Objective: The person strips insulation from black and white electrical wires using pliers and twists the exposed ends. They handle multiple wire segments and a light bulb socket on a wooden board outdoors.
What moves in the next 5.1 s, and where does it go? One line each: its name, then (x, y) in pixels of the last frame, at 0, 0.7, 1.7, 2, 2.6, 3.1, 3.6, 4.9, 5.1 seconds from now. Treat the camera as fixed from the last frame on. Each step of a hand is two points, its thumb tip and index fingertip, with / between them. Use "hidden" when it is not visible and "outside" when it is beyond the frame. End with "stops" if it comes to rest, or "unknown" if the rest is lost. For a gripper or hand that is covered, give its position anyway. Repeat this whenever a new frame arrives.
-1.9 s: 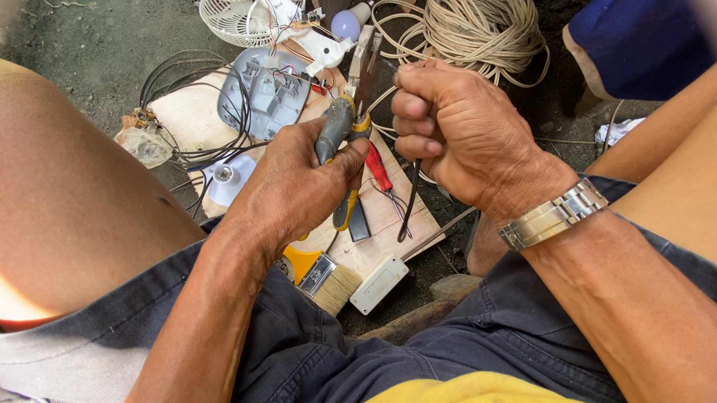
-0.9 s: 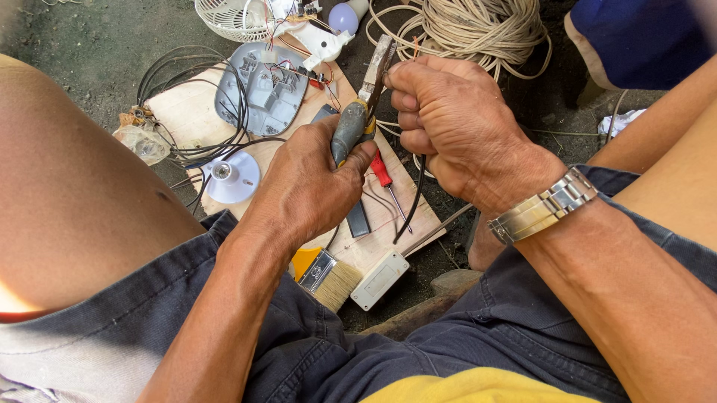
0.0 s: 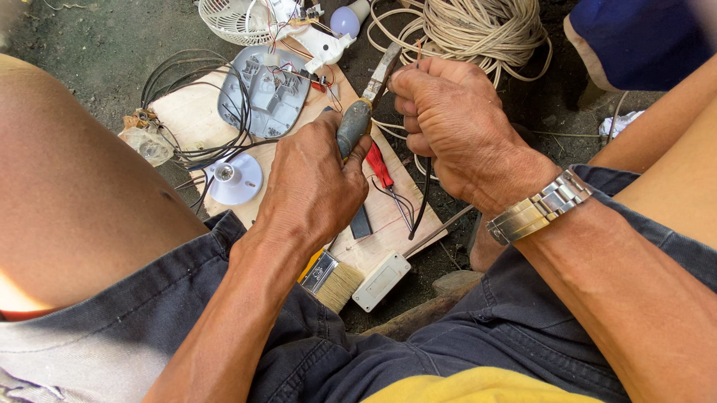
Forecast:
pliers with gray and yellow handles: (358, 119) (350, 123) (348, 116) (348, 113) hidden hidden (297, 129) (310, 201) (308, 201)
short black two-strand wire: (427, 185) (400, 78) (507, 95) (559, 89) (421, 184) (424, 201) (404, 182) (441, 120) (429, 120)
left hand: (366, 144)/(348, 147) (363, 150)/(348, 158) (358, 154)/(339, 158) (354, 147)/(334, 153) (380, 139)/(373, 163) (381, 124)/(373, 140) (329, 113)/(328, 145) (307, 166)/(293, 179) (363, 128)/(372, 155)
right hand: (392, 78)/(395, 89) (378, 89)/(383, 109) (381, 95)/(385, 101) (376, 88)/(381, 96) (367, 77)/(395, 90) (371, 77)/(400, 105) (387, 51)/(422, 81) outside/(528, 33) outside/(522, 27)

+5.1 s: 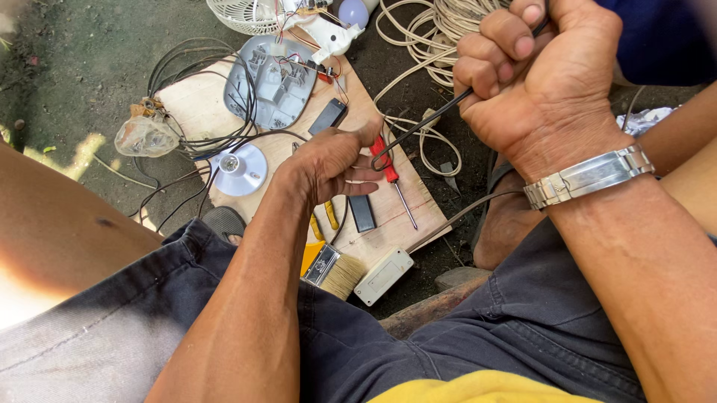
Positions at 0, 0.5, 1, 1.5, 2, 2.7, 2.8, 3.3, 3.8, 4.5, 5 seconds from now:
pliers with gray and yellow handles: (322, 210) (322, 210) (322, 210) (322, 210) (322, 210) (322, 210) (322, 210) (322, 210) (322, 210) (322, 156) (273, 89)
short black two-strand wire: (437, 113) (352, 113) (391, 64) (407, 92) (424, 153) (427, 169) (429, 171) (427, 174) (429, 163) (425, 158) (417, 155)
left hand: (369, 121)/(378, 149) (333, 53)/(346, 60) (378, 18)/(386, 26) (372, 16)/(374, 1) (325, 29)/(338, 46) (337, 66)/(327, 84) (338, 66)/(323, 91) (339, 59)/(335, 100) (301, 159)/(295, 176) (335, 183)/(300, 187) (260, 113)/(284, 135)
right hand: outside/(536, 17) (499, 54)/(570, 71) (398, 47)/(389, 55) (391, 52)/(389, 49) (381, 79)/(372, 79) (377, 83)/(376, 90) (378, 87)/(377, 92) (381, 90)/(380, 95) (398, 80)/(396, 84) (397, 67)/(393, 73) (406, 70)/(396, 70)

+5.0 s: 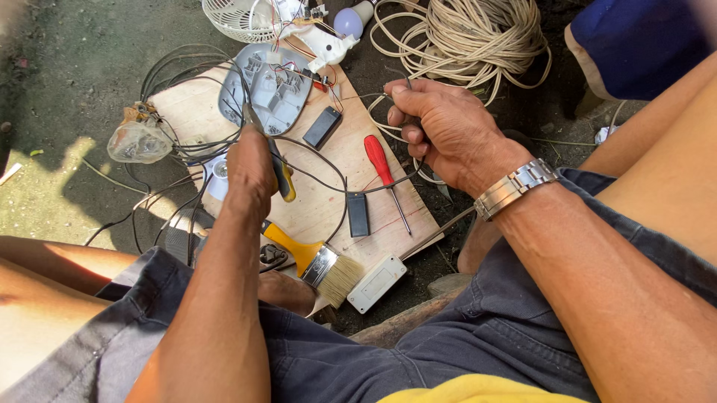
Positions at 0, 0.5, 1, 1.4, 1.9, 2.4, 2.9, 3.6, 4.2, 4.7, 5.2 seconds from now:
pliers with gray and yellow handles: (264, 140) (216, 160) (354, 156) (360, 152) (345, 151) (346, 149) (341, 152) (278, 165) (300, 168) (329, 165) (332, 158)
short black two-strand wire: (409, 175) (407, 165) (425, 150) (427, 152) (424, 155) (422, 154) (422, 159) (405, 167) (416, 175) (413, 179) (420, 185)
left hand: (254, 129)/(278, 150) (277, 109)/(282, 138) (379, 155)/(382, 159) (379, 150)/(376, 155) (375, 140)/(358, 137) (377, 148)/(368, 162) (373, 156)/(358, 186) (326, 137)/(332, 167) (335, 150)/(342, 170) (360, 160)/(364, 177) (364, 159)/(359, 160)
right hand: (397, 93)/(389, 92) (398, 77)/(392, 75) (403, 74)/(399, 80) (392, 88)/(388, 90) (389, 95)/(378, 89) (387, 96)/(375, 89) (390, 92)/(376, 99) (376, 97)/(351, 92) (381, 96)/(372, 112) (383, 91)/(363, 100) (378, 100)/(362, 110)

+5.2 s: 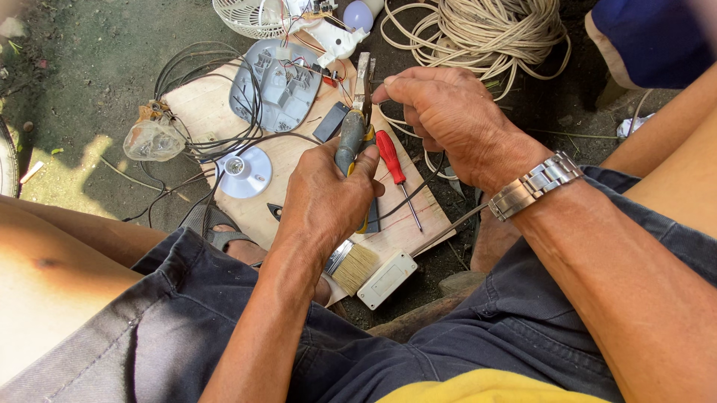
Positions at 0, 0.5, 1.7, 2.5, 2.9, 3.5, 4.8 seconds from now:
pliers with gray and yellow handles: (355, 131) (355, 130) (361, 132) (341, 143) (348, 135) (353, 135) (346, 132)
short black two-strand wire: (432, 176) (430, 180) (439, 173) (425, 154) (426, 153) (426, 177) (431, 179)
left hand: (376, 149)/(370, 151) (374, 144)/(360, 144) (386, 148)/(368, 184) (361, 138)/(364, 165) (364, 145)/(369, 163) (371, 147)/(370, 167) (363, 152)/(356, 165)
right hand: (390, 89)/(373, 100) (385, 95)/(375, 105) (393, 98)/(380, 109) (399, 98)/(383, 86) (392, 99)/(392, 98) (385, 89)/(380, 93) (395, 82)/(391, 87)

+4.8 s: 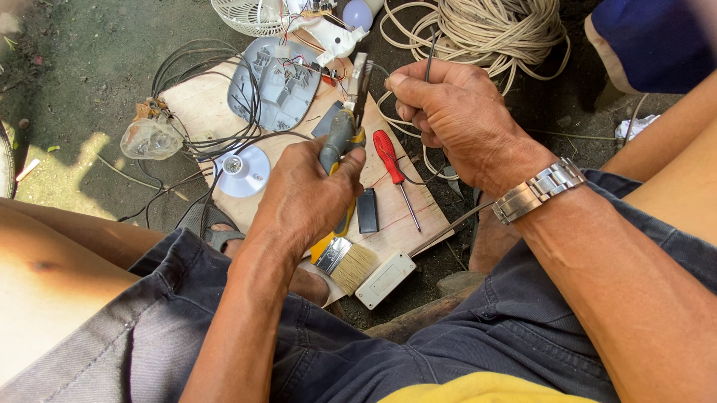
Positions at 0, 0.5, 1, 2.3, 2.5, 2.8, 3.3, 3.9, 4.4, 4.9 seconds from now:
pliers with gray and yellow handles: (345, 132) (355, 132) (354, 131) (360, 130) (360, 129) (357, 130) (356, 128) (360, 121) (361, 120) (356, 125)
short black two-strand wire: (430, 179) (430, 179) (419, 85) (423, 81) (423, 81) (420, 81) (419, 79) (427, 169) (424, 169) (425, 77)
left hand: (362, 152)/(354, 165) (369, 159)/(357, 159) (365, 156)/(354, 154) (371, 157)/(359, 154) (370, 159)/(357, 156) (367, 157)/(353, 149) (365, 149)/(347, 158) (370, 140)/(359, 136) (373, 136)/(356, 136) (366, 144)/(354, 147)
right hand: (394, 82)/(390, 86) (386, 95)/(382, 98) (386, 100)/(388, 106) (389, 98)/(390, 100) (391, 98)/(391, 101) (393, 97)/(390, 104) (392, 95)/(389, 102) (392, 80)/(404, 94) (391, 81)/(419, 86) (389, 84)/(391, 92)

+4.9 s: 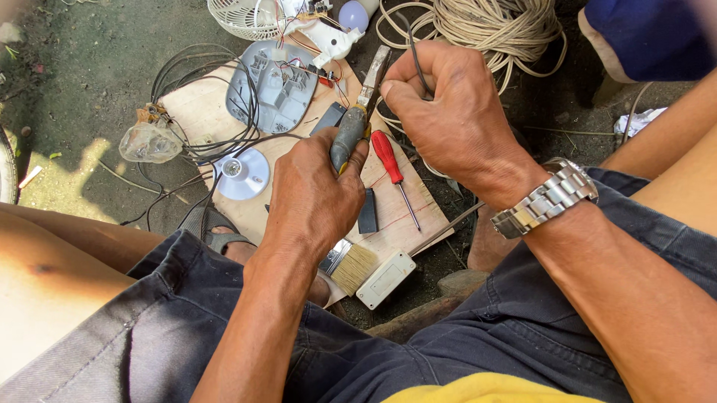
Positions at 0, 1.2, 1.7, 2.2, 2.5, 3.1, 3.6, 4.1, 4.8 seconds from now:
pliers with gray and yellow handles: (354, 125) (380, 187) (425, 208) (355, 231) (366, 235) (380, 225) (324, 166) (304, 169) (301, 171)
short black two-strand wire: (421, 76) (405, 134) (446, 114) (424, 112) (427, 112) (433, 93) (411, 118) (376, 127) (401, 159)
left hand: (364, 144)/(352, 148) (400, 163)/(393, 132) (438, 142)/(453, 157) (314, 118)/(357, 141) (343, 135)/(368, 152) (393, 157)/(405, 180) (342, 119)/(347, 127) (310, 116)/(322, 124) (286, 117)/(293, 121)
right hand: (386, 84)/(388, 92) (437, 110)/(427, 106) (454, 88)/(457, 91) (456, 39)/(457, 48) (451, 45)/(447, 47) (455, 45)/(450, 41) (418, 73)/(411, 78) (374, 122)/(356, 113) (363, 131)/(355, 112)

